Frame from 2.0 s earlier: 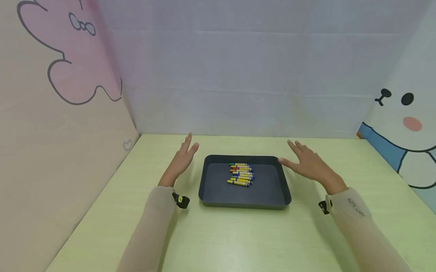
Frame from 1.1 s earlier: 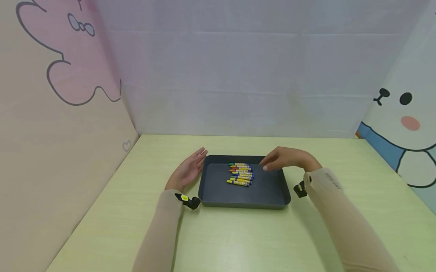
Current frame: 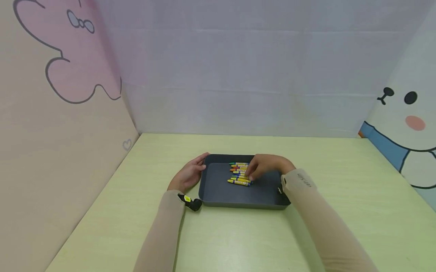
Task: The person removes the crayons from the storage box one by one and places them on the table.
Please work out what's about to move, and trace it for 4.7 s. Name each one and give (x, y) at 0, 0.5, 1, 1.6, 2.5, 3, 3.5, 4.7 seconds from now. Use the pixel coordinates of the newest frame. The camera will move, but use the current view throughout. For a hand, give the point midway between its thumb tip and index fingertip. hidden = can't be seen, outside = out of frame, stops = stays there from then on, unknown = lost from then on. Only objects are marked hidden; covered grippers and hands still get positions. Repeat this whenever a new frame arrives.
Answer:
yellow crayon: (242, 179) (242, 179) (241, 180) (242, 180) (243, 179) (247, 172) (262, 162) (291, 159)
right hand: (246, 178) (246, 181) (246, 182) (246, 183) (248, 180) (254, 172) (268, 163) (296, 160)

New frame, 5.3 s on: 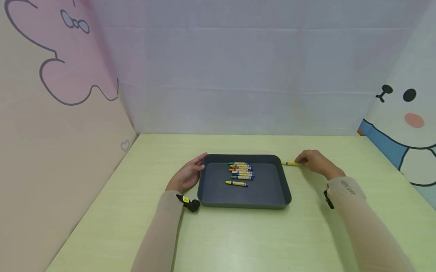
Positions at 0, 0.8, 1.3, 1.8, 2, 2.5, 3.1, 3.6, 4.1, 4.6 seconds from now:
right hand: (297, 163) (297, 164) (297, 164) (294, 159) (288, 155) (262, 159) (244, 176) (239, 183) stops

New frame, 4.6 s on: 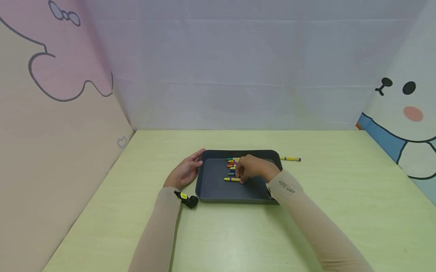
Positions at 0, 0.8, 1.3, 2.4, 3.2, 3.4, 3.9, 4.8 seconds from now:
yellow crayon: (235, 180) (235, 179) (238, 174) (268, 161) (287, 157) (290, 157) (291, 161) (290, 163)
right hand: (238, 181) (239, 180) (241, 175) (272, 162) (290, 159) (292, 159) (295, 163) (294, 164)

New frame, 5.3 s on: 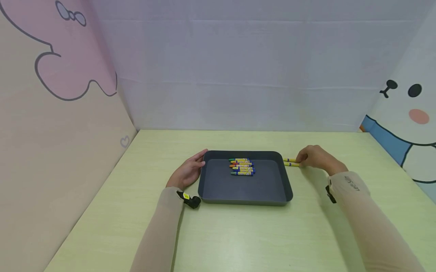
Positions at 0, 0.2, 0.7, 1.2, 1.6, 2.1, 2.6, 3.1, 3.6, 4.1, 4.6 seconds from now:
right hand: (297, 164) (296, 162) (287, 154) (267, 152) (255, 157) (244, 167) (241, 172) (240, 176) stops

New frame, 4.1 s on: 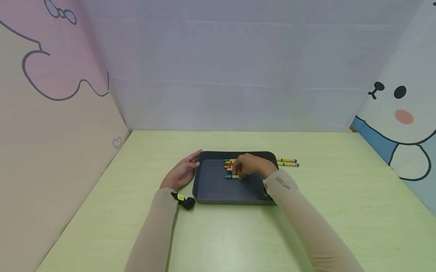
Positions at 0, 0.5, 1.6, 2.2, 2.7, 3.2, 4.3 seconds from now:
gray-green crayon: (236, 177) (235, 176) (235, 173) (239, 170) (251, 164) (265, 158) (287, 162)
right hand: (235, 177) (235, 176) (235, 174) (240, 171) (250, 164) (265, 159) (287, 163)

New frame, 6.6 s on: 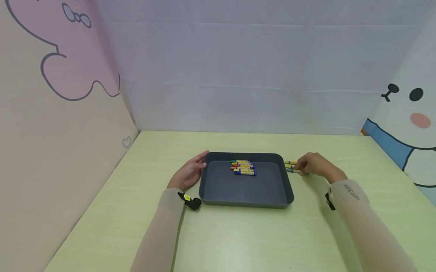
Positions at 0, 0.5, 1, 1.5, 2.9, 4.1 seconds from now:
right hand: (296, 172) (295, 172) (290, 160) (271, 155) (244, 175) (243, 176)

